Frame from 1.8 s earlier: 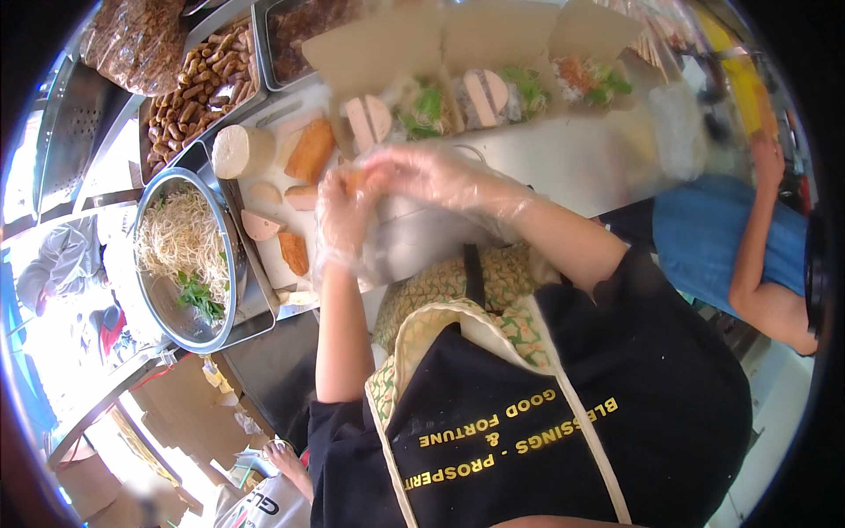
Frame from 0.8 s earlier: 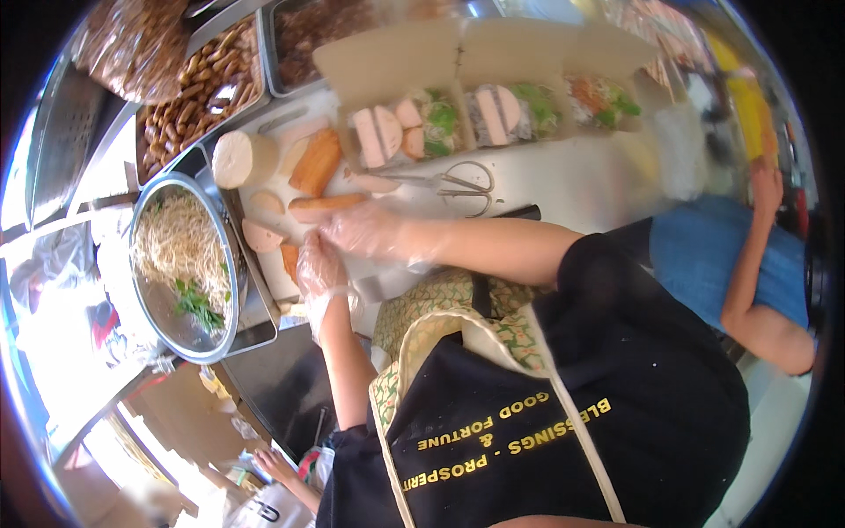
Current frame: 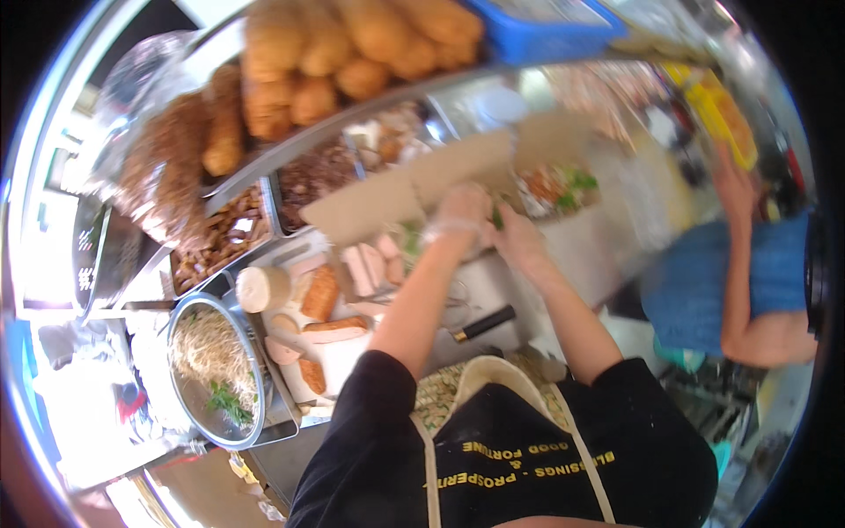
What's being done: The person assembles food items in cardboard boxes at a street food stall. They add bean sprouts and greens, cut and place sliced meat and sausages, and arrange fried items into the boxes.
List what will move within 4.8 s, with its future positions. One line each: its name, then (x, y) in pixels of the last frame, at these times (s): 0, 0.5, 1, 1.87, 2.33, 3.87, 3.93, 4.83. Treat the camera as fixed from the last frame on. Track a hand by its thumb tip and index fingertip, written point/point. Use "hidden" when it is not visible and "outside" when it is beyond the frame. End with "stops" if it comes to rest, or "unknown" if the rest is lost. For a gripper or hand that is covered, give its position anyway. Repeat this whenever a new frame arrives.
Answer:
cardboard food box: (376, 248) (376, 248) (376, 248) (376, 248) (376, 248) (376, 248) (376, 248) (467, 206)
cardboard food box: (462, 185) (462, 185) (462, 185) (462, 185) (462, 185) (462, 185) (462, 185) (548, 185)
cardboard food box: (554, 178) (554, 178) (554, 178) (554, 178) (554, 178) (554, 178) (554, 178) (616, 169)
left hand: (486, 210)/(483, 201) (228, 266)/(226, 262) (225, 217)/(222, 216) (360, 262)/(359, 261) (470, 213)/(447, 208) (342, 337)/(333, 327) (340, 336)/(332, 326) (516, 201)/(504, 190)
right hand: (488, 224)/(500, 207) (467, 237)/(467, 223) (120, 118)/(125, 115) (136, 161)/(148, 134) unknown

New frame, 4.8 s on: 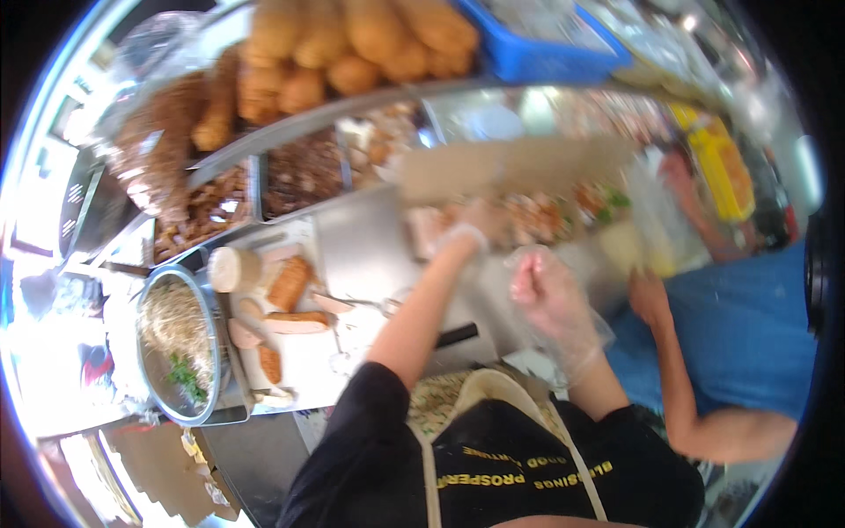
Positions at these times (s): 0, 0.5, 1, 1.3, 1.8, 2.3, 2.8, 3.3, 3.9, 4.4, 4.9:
metal scissors: (376, 306) (376, 306) (376, 306) (376, 306) (376, 306) (376, 306) (376, 306) (376, 306) (376, 306) (391, 296) (375, 310)
cardboard food box: (446, 214) (479, 220) stops
cardboard food box: (532, 205) (570, 206) (570, 206) (570, 206) (570, 206) (570, 206) (570, 206) (570, 206) (570, 206) hidden hidden
cardboard food box with rice rolls: hidden hidden (204, 500) (222, 497) outside outside (261, 526) (299, 325) (387, 222) stops
cardboard food box with rice rolls: hidden hidden hidden hidden (198, 477) (227, 487) (271, 485) (433, 310) (477, 237) (486, 247) (486, 247)
handful of bean sprouts and herbs: hidden hidden hidden hidden hidden hidden hidden hidden hidden (192, 364) (189, 344)
left hand: (498, 217)/(488, 205) (381, 342)/(378, 325) (222, 500)/(221, 497) (226, 480)/(221, 484) (229, 514)/(220, 517) (237, 513)/(233, 516) (277, 516)/(275, 517) (368, 345)/(357, 335) (389, 253)/(389, 253) (188, 360)/(179, 344) (204, 351)/(196, 336)
right hand: (537, 256)/(523, 270) (136, 64)/(151, 56) (140, 46)/(147, 27) (77, 270)/(63, 235) (199, 479)/(185, 477) (230, 493)/(231, 483) (267, 467)/(266, 457) (490, 300)/(491, 299) (485, 274)/(489, 263) (426, 293)/(416, 273) (412, 321)/(416, 291)

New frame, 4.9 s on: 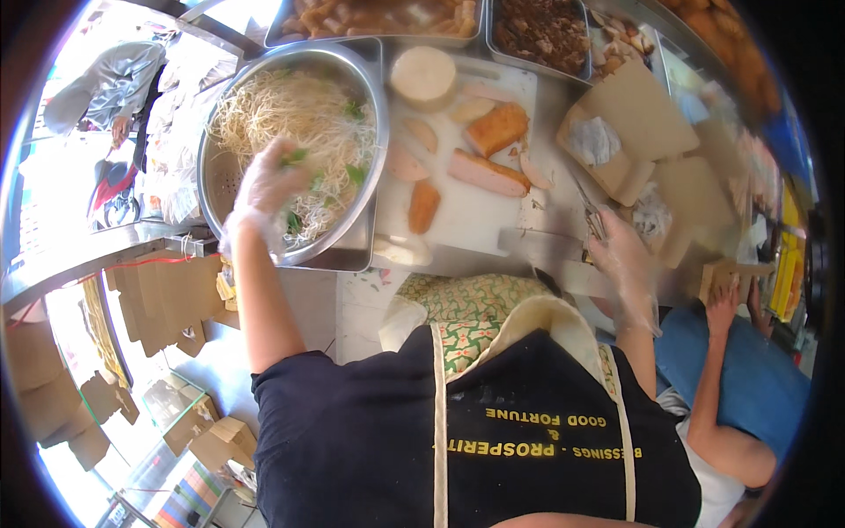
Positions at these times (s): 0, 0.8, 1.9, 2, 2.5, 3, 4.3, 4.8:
metal scissors: (593, 218) (559, 229) (635, 206) (630, 207) (608, 195) (613, 207) (525, 202) (550, 219)
handful of bean sprouts and herbs: (293, 161) (254, 146) (615, 162) (613, 166) stops
handful of bean sprouts and herbs: hidden hidden hidden hidden hidden hidden (332, 146) (303, 146)
left hand: (313, 176)/(306, 153) (261, 158)/(249, 133) (593, 174)/(607, 133) (593, 162)/(604, 128) (570, 140)/(574, 125) (573, 140)/(566, 126) (332, 163)/(331, 129) (308, 152)/(304, 138)
right hand: (593, 240)/(601, 213) (566, 258)/(569, 238) (638, 211)/(601, 230) (632, 210)/(594, 229) (614, 205)/(574, 224) (613, 211)/(580, 234) (527, 218)/(515, 241) (544, 232)/(536, 255)

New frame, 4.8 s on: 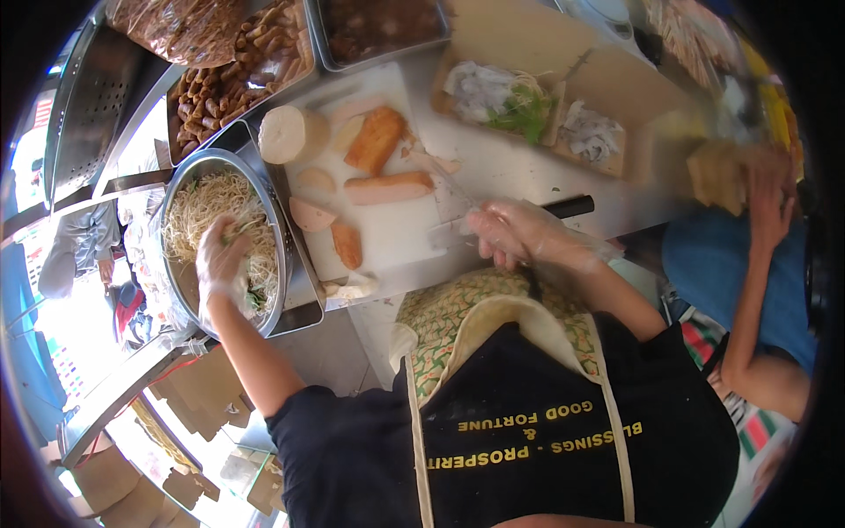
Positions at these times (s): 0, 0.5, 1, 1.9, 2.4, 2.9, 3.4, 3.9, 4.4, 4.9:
metal scissors: (469, 201) (533, 196) (657, 204) (636, 204) (646, 159) (584, 172) (507, 193) (510, 197) stops
handful of bean sprouts and herbs: (238, 234) (263, 190) (621, 143) (622, 155) (633, 146) stops
pale pork sausage slices: (314, 180) (314, 180) (314, 180) (314, 180) (314, 180) (334, 169) (356, 158) (383, 146) (478, 86) (495, 87)
left hand: (246, 235)/(239, 223) (225, 210)/(215, 178) (619, 154)/(617, 133) (610, 134)/(611, 110) (592, 159)/(584, 150) (311, 186)/(301, 189) (326, 179)/(317, 178) (391, 151)/(392, 149) (486, 81)/(469, 86) (343, 155)/(345, 145)
right hand: (469, 216)/(479, 238) (546, 215)/(543, 222) (661, 207)/(641, 215) (649, 206)/(637, 236) (644, 149)/(656, 183) (644, 206)/(656, 205) (518, 199)/(506, 180) (451, 151)/(450, 139) (497, 91)/(500, 86) (357, 120)/(351, 114)

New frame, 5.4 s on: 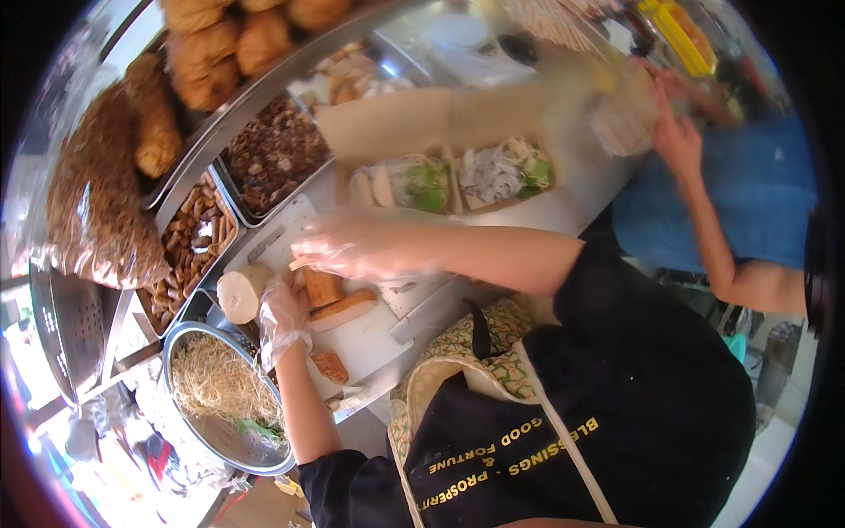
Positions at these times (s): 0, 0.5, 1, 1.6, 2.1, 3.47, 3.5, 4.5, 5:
pale pork sausage strips: (304, 260) (492, 169) (516, 163) (477, 161) (484, 174) hidden hidden (522, 145) (522, 145)
left hand: (301, 283)/(290, 277) (462, 183)/(470, 169) (476, 188)/(473, 173) (465, 197)/(460, 190) (471, 174)/(454, 168) (311, 133)/(304, 130) (319, 124)/(313, 121) (323, 80)/(317, 73) (291, 98)/(285, 97)
right hand: (310, 270)/(303, 260) (494, 165)/(487, 160) (514, 160)/(511, 158) (480, 170)/(477, 169) (491, 171)/(484, 167) (480, 164)/(477, 155) (482, 161)/(479, 150) (415, 209)/(403, 206) (453, 195)/(455, 191)

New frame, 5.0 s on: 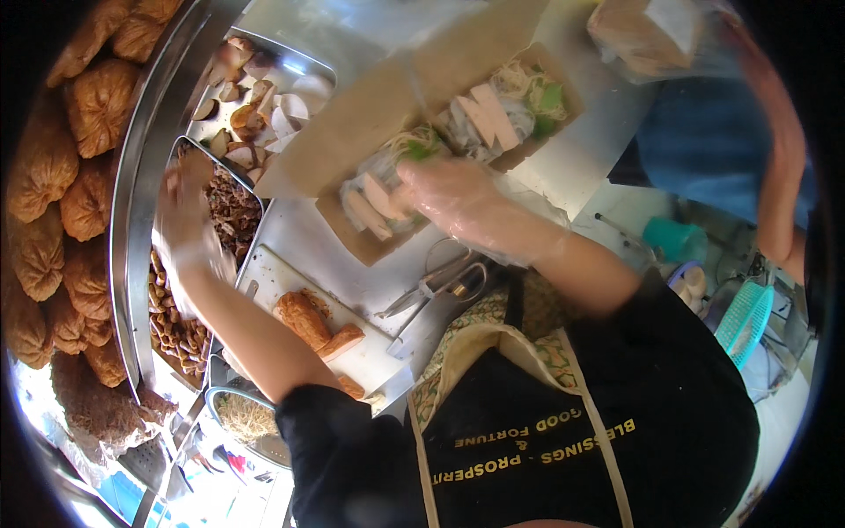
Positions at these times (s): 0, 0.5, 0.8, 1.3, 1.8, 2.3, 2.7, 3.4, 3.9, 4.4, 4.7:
left hand: (196, 166)/(193, 160) (382, 171)/(377, 157) (295, 202)/(289, 195) (222, 153)/(223, 151) (230, 93)/(230, 92) (230, 121)/(231, 114) (236, 118)/(233, 109) (226, 120)/(227, 108) (251, 84)/(239, 76) (315, 294)/(294, 252) (504, 127)/(482, 111)
right hand: (414, 202)/(416, 195) (413, 195)/(419, 180) (400, 190)/(394, 182) (417, 234)/(414, 230) (411, 224)/(429, 231) (411, 229)/(424, 232) (407, 248)/(420, 244) (404, 246)/(415, 249) (418, 236)/(422, 236) (347, 283)/(317, 234) (500, 152)/(487, 121)

